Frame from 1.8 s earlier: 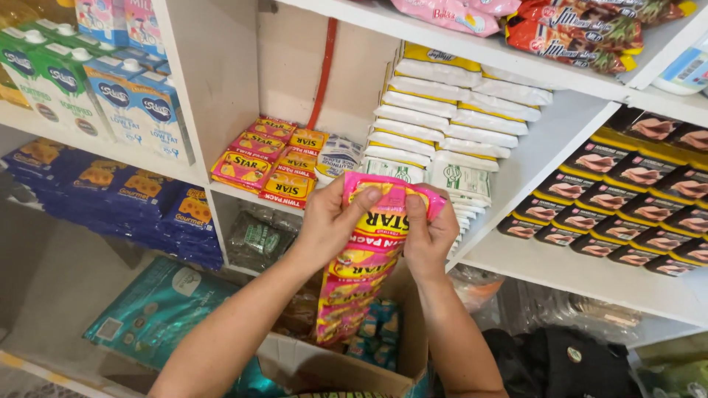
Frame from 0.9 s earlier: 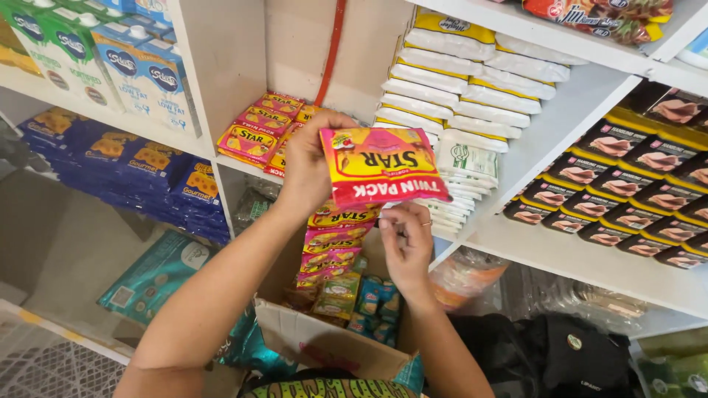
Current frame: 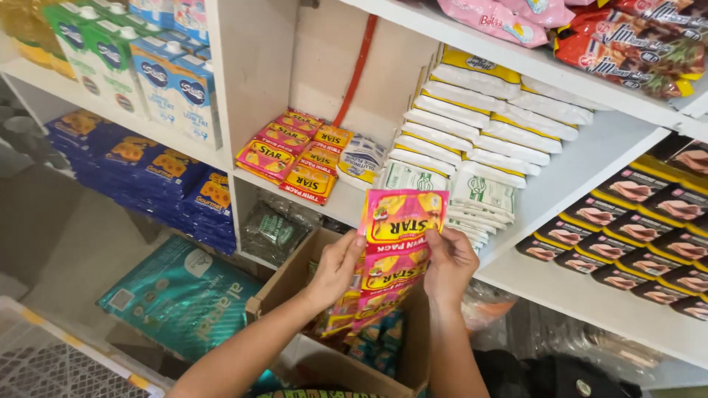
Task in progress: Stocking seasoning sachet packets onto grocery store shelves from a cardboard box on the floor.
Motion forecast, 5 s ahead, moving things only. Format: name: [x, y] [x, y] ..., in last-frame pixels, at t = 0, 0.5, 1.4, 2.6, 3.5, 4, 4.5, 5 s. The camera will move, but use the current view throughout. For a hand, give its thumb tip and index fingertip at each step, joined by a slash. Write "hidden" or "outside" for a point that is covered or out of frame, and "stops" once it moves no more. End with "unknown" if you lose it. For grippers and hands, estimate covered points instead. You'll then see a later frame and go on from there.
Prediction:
pink Star twin pack sachet strip: [387, 260] [396, 270] [391, 227] [389, 194] [405, 196] [383, 254] [335, 268] [343, 254]
left hand: [357, 236]/[364, 241] [347, 214]/[354, 206] [386, 137]/[379, 103] [393, 115]/[385, 107] [359, 200]/[375, 206] [358, 228]/[371, 225] [335, 202]/[336, 199] [337, 211]/[326, 176]
right hand: [434, 235]/[443, 228] [442, 278]/[439, 265] [453, 144]/[445, 137] [435, 120]/[444, 122] [483, 106]/[463, 102] [468, 198]/[453, 187] [379, 279]/[355, 270] [384, 221]/[382, 211]

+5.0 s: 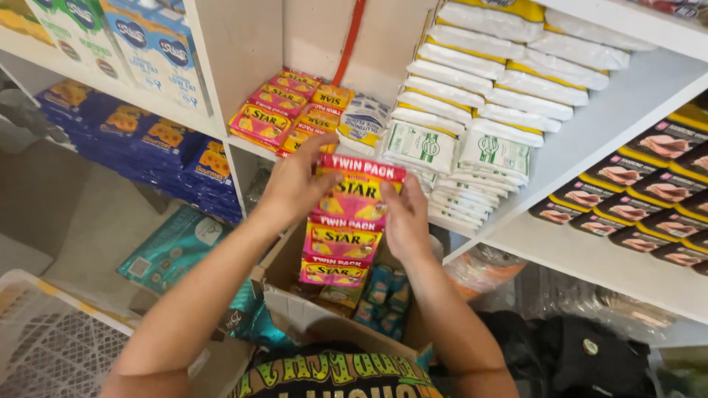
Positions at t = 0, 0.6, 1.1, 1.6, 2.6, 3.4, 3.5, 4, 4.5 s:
pink Star twin pack sachet strip: [348, 221] [347, 201] [379, 217] [326, 203] [328, 125] [319, 109] [321, 113] [326, 112] [327, 121]
left hand: [338, 176]/[324, 139] [355, 173]/[353, 141] [351, 217]/[354, 197] [269, 259]/[254, 216] [299, 162]/[289, 138] [269, 148]/[277, 130] [269, 150]/[278, 135] [265, 152]/[272, 143] [305, 169]/[302, 138]
right hand: [390, 184]/[388, 173] [389, 161]/[392, 152] [381, 229]/[340, 241] [352, 187]/[337, 182] [349, 123]/[353, 112] [287, 173]/[287, 142] [298, 168]/[292, 142] [306, 162]/[296, 139] [313, 105]/[314, 89]

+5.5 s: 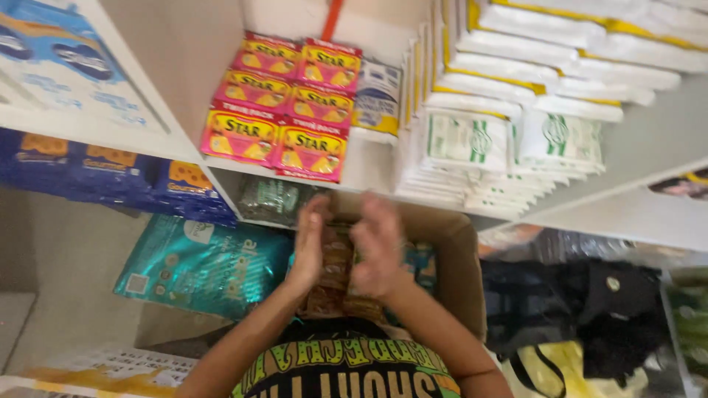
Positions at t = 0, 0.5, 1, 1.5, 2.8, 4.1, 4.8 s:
green and yellow seasoning sachet strip: [367, 272] [367, 272] [367, 272] [363, 259] [331, 252] [332, 246] [332, 246]
left hand: [317, 214]/[302, 190] [336, 345]/[331, 314] [329, 356]/[331, 324] [304, 348]/[315, 324] [293, 364]/[303, 345] [289, 367]/[299, 351] [328, 331]/[326, 312]
right hand: [352, 245]/[350, 212] [373, 326]/[375, 320] [362, 297]/[369, 301] [354, 290]/[361, 293] [306, 293]/[315, 283] [337, 324]/[336, 320] [415, 254]/[415, 254]

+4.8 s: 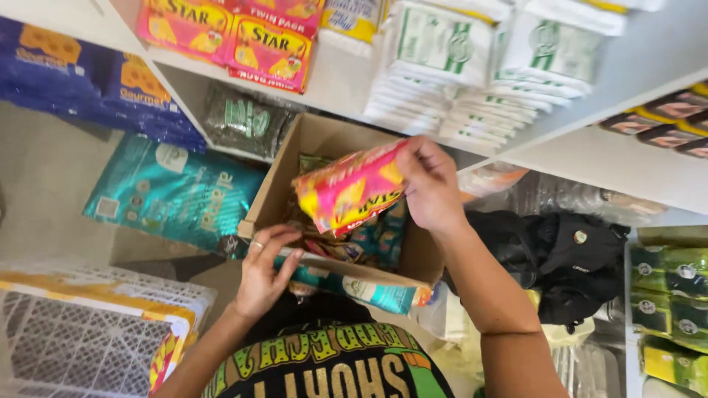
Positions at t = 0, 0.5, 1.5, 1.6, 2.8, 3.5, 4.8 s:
pink Star twin pack sachet strip: [352, 188] [369, 212] [376, 213] [395, 238] [359, 229] [391, 152] [399, 74]
left hand: [299, 251]/[297, 233] [286, 175]/[346, 177] [308, 178]/[319, 160] [287, 164]/[299, 153] [335, 216]/[345, 214] outside outside
right hand: [389, 167]/[390, 168] [441, 168]/[428, 162] [476, 203]/[488, 182] [570, 208]/[562, 193] [400, 162]/[396, 187] [551, 6]/outside outside

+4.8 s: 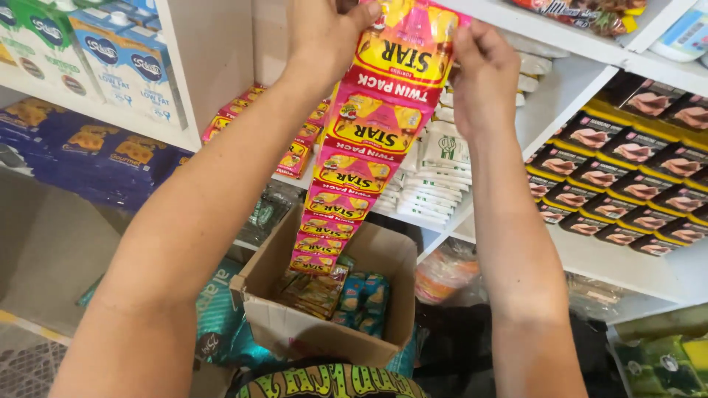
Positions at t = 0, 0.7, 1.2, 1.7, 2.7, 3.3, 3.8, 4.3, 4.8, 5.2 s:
pink Star twin pack sachet strip: [365, 144] [345, 186] [363, 171] [363, 150] [366, 178] [345, 246] [352, 215] [336, 213] [307, 311] [311, 311]
left hand: [377, 10]/[361, 8] [341, 30]/[346, 46] [353, 82]/[353, 67] [358, 51]/[357, 54] [321, 249]/[327, 241] [360, 164]/[361, 163] [338, 136]/[342, 148] [318, 164]/[322, 172] [274, 331]/[280, 335] [287, 313]/[293, 317]
right hand: [455, 40]/[447, 39] [414, 113]/[409, 102] [419, 89]/[420, 103] [429, 70]/[427, 74] [442, 85]/[432, 93] [401, 197]/[385, 202] [404, 183]/[386, 183] [383, 182]/[372, 178] [330, 338]/[327, 340] [360, 316]/[348, 329]

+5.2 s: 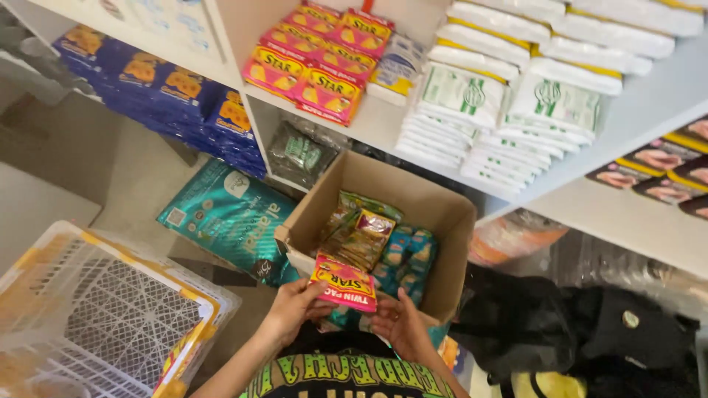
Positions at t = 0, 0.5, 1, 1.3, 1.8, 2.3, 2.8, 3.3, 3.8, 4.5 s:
pink Star twin pack sachet strip: [344, 285] [331, 246] [299, 155] [307, 89] [307, 54] [288, 44] [293, 48] stops
left hand: [319, 283]/[326, 287] [288, 262]/[299, 265] [242, 208]/[238, 204] [262, 151]/[251, 137] [271, 88]/[263, 86] [264, 100]/[255, 102] [309, 142]/[295, 139] [311, 145]/[307, 143] [310, 117]/[319, 127] [304, 117]/[315, 121]
right hand: [398, 289]/[383, 300] [372, 216]/[343, 222] [330, 120]/[317, 115] [324, 45]/[321, 39] [324, 37]/[329, 34] [305, 69]/[315, 48] [296, 116]/[299, 75] [317, 129]/[320, 85] [338, 127]/[329, 104] [323, 112]/[327, 87]

